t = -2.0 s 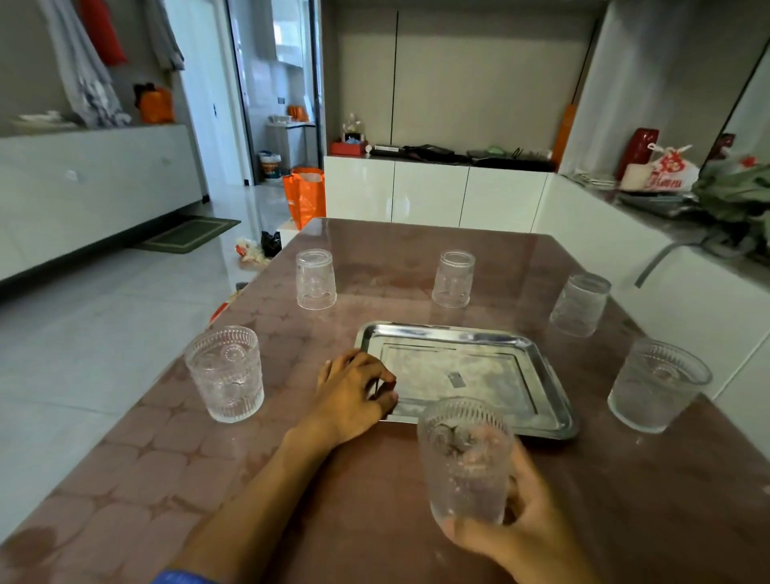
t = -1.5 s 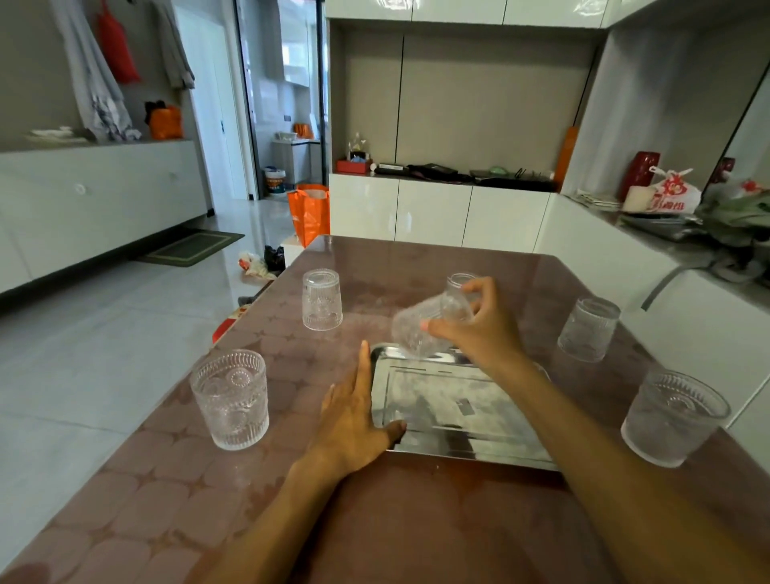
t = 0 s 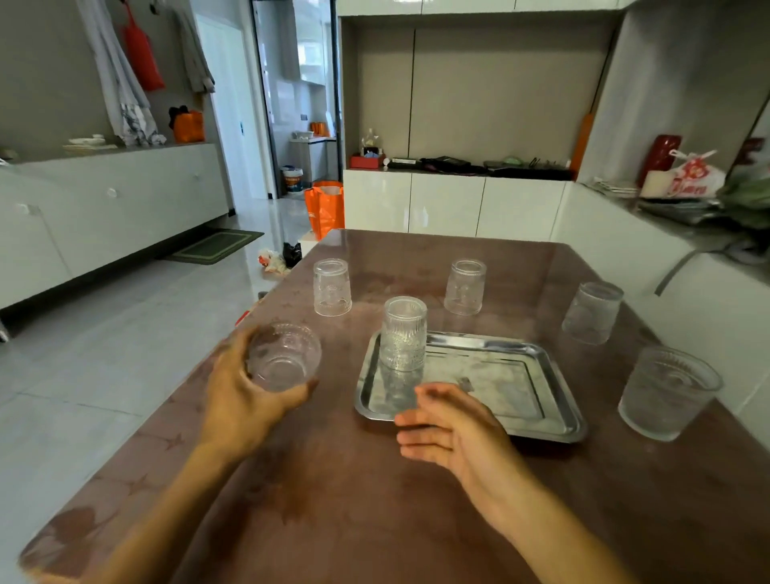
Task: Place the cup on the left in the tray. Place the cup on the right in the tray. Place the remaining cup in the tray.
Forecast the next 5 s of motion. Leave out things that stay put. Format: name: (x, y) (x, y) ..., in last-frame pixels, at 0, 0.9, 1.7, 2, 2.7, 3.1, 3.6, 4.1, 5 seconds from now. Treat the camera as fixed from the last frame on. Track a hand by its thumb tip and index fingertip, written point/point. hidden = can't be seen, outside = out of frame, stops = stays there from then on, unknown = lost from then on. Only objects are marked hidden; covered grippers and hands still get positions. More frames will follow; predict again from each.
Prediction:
clear ribbed glass cup: (283, 359) (467, 341) (453, 336) stops
clear ribbed glass cup: (665, 394) (665, 394) (665, 394) (672, 388) (613, 348) (525, 353) (501, 341) stops
left hand: (319, 382)/(274, 327) (397, 401)/(378, 359) (398, 404)/(375, 362) (401, 403)/(387, 388) (400, 400)/(388, 374) (399, 401)/(385, 370) (398, 405)/(375, 361) (351, 339)/(337, 324) (364, 298)/(339, 281)
right hand: (411, 400)/(409, 393) (444, 361)/(480, 308) (447, 367)/(495, 316) (635, 379)/(728, 342) (596, 367)/(645, 325) (502, 338)/(534, 314) (480, 339)/(506, 312) (415, 414)/(419, 406) (442, 405)/(438, 402)

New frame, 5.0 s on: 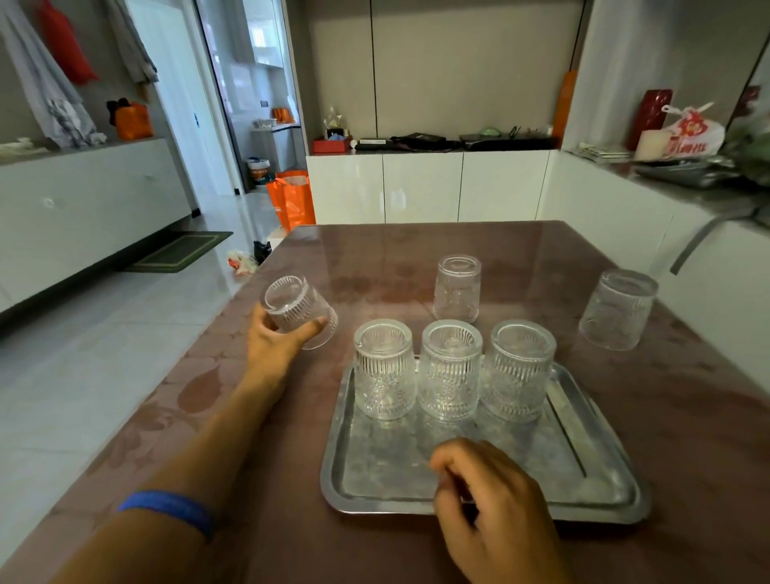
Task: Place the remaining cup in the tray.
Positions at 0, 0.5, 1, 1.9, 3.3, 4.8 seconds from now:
clear ribbed glass cup: (300, 312) (322, 417) (382, 438) (378, 433) stops
clear ribbed glass cup: (457, 289) (457, 289) (457, 289) (454, 289) (461, 439) (459, 431)
clear ribbed glass cup: (617, 309) (617, 309) (617, 309) (617, 309) (617, 309) (568, 444)
left hand: (327, 323)/(292, 302) (361, 484)/(326, 400) (416, 495)/(379, 399) (316, 386)/(304, 359) (313, 425)/(311, 415) (321, 416)/(314, 411)
right hand: (443, 485)/(438, 485) (482, 454)/(472, 438) (478, 457)/(476, 443) (446, 270)/(452, 239) (437, 443)/(458, 389) (535, 437)/(558, 376)

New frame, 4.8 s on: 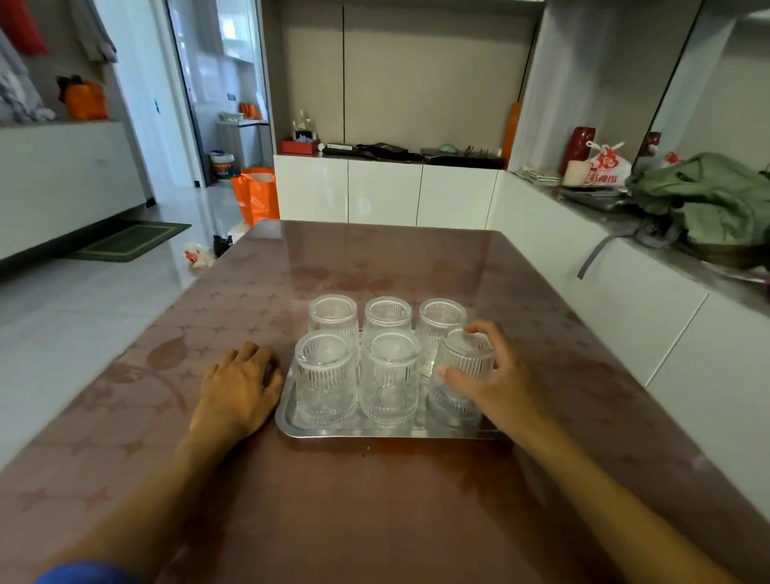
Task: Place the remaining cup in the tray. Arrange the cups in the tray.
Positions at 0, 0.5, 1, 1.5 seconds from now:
right hand: (439, 373)/(460, 333) (452, 408)/(477, 321) (461, 422)/(449, 328) (484, 367)/(478, 293)

